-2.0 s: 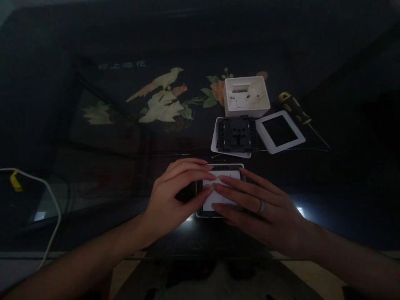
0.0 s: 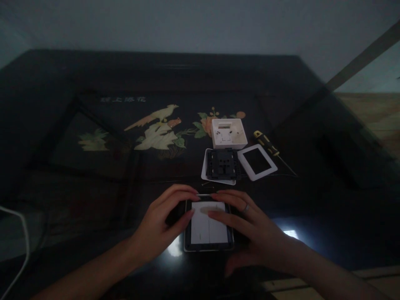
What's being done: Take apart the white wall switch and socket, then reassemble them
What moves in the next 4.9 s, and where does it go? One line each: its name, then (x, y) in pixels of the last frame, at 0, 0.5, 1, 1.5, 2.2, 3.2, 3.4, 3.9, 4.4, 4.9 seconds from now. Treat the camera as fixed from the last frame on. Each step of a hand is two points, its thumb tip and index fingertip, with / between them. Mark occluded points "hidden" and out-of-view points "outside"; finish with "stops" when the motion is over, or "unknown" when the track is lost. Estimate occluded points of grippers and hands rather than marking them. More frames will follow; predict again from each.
white square socket cover frame: (257, 162) (257, 162) (253, 159) (262, 156) (210, 212) (211, 226) (216, 194) (208, 207) (207, 228) (209, 225)
left hand: (190, 208)/(200, 201) (187, 207)/(199, 202) (188, 207)/(200, 204) (186, 202)/(197, 198) (199, 245)/(188, 179) (194, 247)/(192, 179) (180, 204)/(180, 172) (198, 236)/(188, 179) (192, 263)/(204, 194) (194, 263)/(206, 193)
right hand: (220, 267)/(209, 213) (262, 172)/(260, 163) (246, 170)/(254, 172) (261, 170)/(266, 172) (225, 239)/(227, 227) (237, 204)/(223, 182) (242, 195)/(233, 172) (227, 227)/(223, 187) (227, 271)/(214, 210) (225, 242)/(211, 213)

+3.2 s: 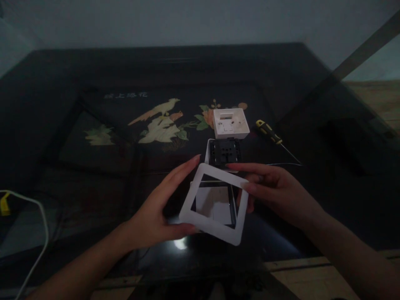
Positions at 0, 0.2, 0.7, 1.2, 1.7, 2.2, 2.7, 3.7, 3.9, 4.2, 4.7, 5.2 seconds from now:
white square socket cover frame: (214, 203) (219, 176) (211, 187) (212, 209) (213, 206) (224, 195) (260, 159) (257, 159) stops
black socket module: (225, 152) (225, 152) (225, 152) (225, 152) (225, 152) (225, 152) (225, 152) (210, 135) (184, 135) (190, 142) stops
left hand: (199, 226)/(195, 163) (185, 188)/(184, 156) (202, 218)/(192, 163) (197, 243)/(207, 178) (200, 243)/(210, 179) (196, 229)/(202, 172) (199, 169)/(205, 156) (208, 143)/(207, 124) (188, 141)/(187, 123) (191, 148)/(193, 130) (208, 165)/(214, 159) (209, 162)/(211, 164)
right hand: (240, 186)/(226, 167) (244, 177)/(236, 158) (230, 207)/(226, 170) (231, 249)/(217, 193) (229, 225)/(214, 197) (240, 210)/(230, 179) (268, 172)/(261, 151) (251, 164)/(246, 153) (242, 171)/(236, 161) (236, 173)/(230, 164) (233, 171)/(229, 172) (237, 166)/(232, 170)

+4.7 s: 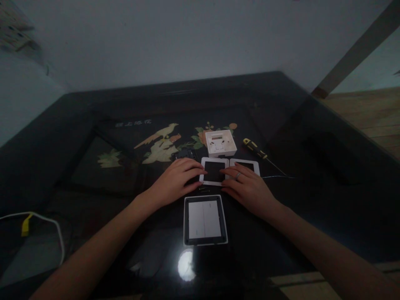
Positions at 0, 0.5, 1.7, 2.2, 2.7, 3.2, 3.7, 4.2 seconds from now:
white square switch cover frame: (214, 171) (215, 169) (207, 212) (207, 220) stops
left hand: (201, 182)/(206, 176) (202, 179)/(204, 180) (194, 232)/(195, 183) (197, 248)/(202, 195) (195, 246)/(202, 195) (197, 253)/(202, 197) (197, 250)/(202, 197) (198, 246)/(203, 197)
right hand: (225, 186)/(221, 187) (227, 181)/(223, 185) (221, 235)/(214, 199) (227, 240)/(210, 209) (225, 238)/(208, 206) (223, 241)/(207, 204) (221, 242)/(207, 206) (223, 239)/(208, 209)

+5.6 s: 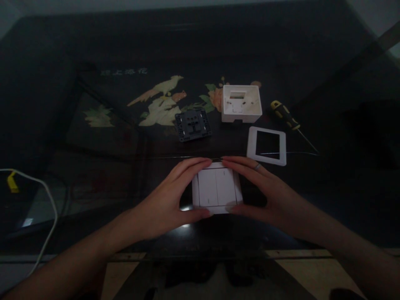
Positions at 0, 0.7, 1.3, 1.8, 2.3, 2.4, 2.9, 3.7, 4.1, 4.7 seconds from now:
white double rocker switch in its box: (217, 187) (217, 187) (216, 188) (217, 193) (217, 194) (217, 195) (218, 200) (216, 196) stops
white square switch cover frame: (217, 187) (217, 187) (217, 187) (216, 186) (216, 187) (217, 187) (218, 196) stops
left hand: (210, 212)/(213, 164) (210, 210)/(212, 164) (212, 207)/(212, 165) (210, 208)/(214, 162) (211, 207)/(214, 162) (210, 206)/(215, 163) (201, 174)/(210, 171) (199, 178)/(210, 167) (199, 199)/(213, 170) (199, 204)/(213, 174)
right hand: (228, 205)/(219, 165) (228, 206)/(219, 166) (227, 207)/(219, 164) (226, 209)/(217, 161) (226, 209)/(214, 162) (227, 210)/(215, 163) (229, 169)/(219, 170) (233, 175)/(220, 168) (232, 190)/(218, 173) (233, 196)/(216, 172)

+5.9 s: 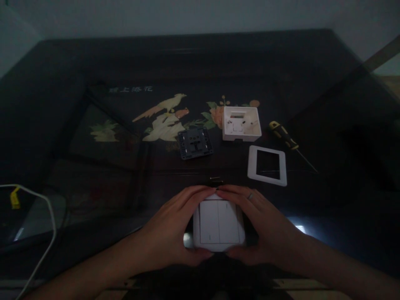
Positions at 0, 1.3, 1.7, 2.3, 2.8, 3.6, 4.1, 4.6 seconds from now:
white double rocker switch in its box: (218, 222) (334, 164) (360, 119) (317, 122) (298, 120) stops
white square switch cover frame: (218, 222) (345, 164) (369, 115) (322, 119) (302, 118) (298, 116) stops
yellow and black screwdriver: (290, 142) (290, 142) (293, 146) (252, 146) (228, 177) (185, 117) (185, 117) (185, 122)
left hand: (205, 253)/(215, 191) (249, 143)/(263, 142) (295, 147)/(303, 135) (240, 155)/(252, 148) (218, 181)/(230, 176) (190, 120)/(189, 112) (193, 110)/(190, 101) unknown
right hand: (229, 251)/(216, 195) (323, 186)/(343, 136) (355, 118)/(364, 100) (320, 120)/(321, 107) (301, 119)/(294, 109) (300, 120)/(296, 107) (312, 123)/(307, 113) (244, 118)/(241, 112)

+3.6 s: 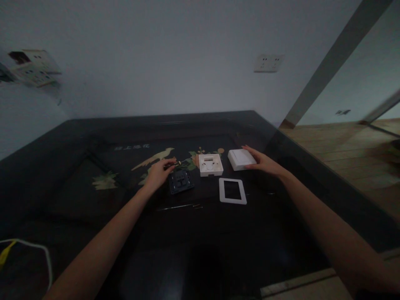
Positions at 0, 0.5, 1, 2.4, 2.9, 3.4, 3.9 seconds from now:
open white mounting box: (211, 164) (211, 164) (211, 165) (203, 236) (200, 222) (199, 229) (199, 232)
right hand: (245, 160)/(242, 152) (243, 162)/(241, 156) (211, 162)/(209, 158) (220, 263)/(209, 208) (216, 244)/(205, 196) (216, 245)/(204, 200) (219, 254)/(203, 205)

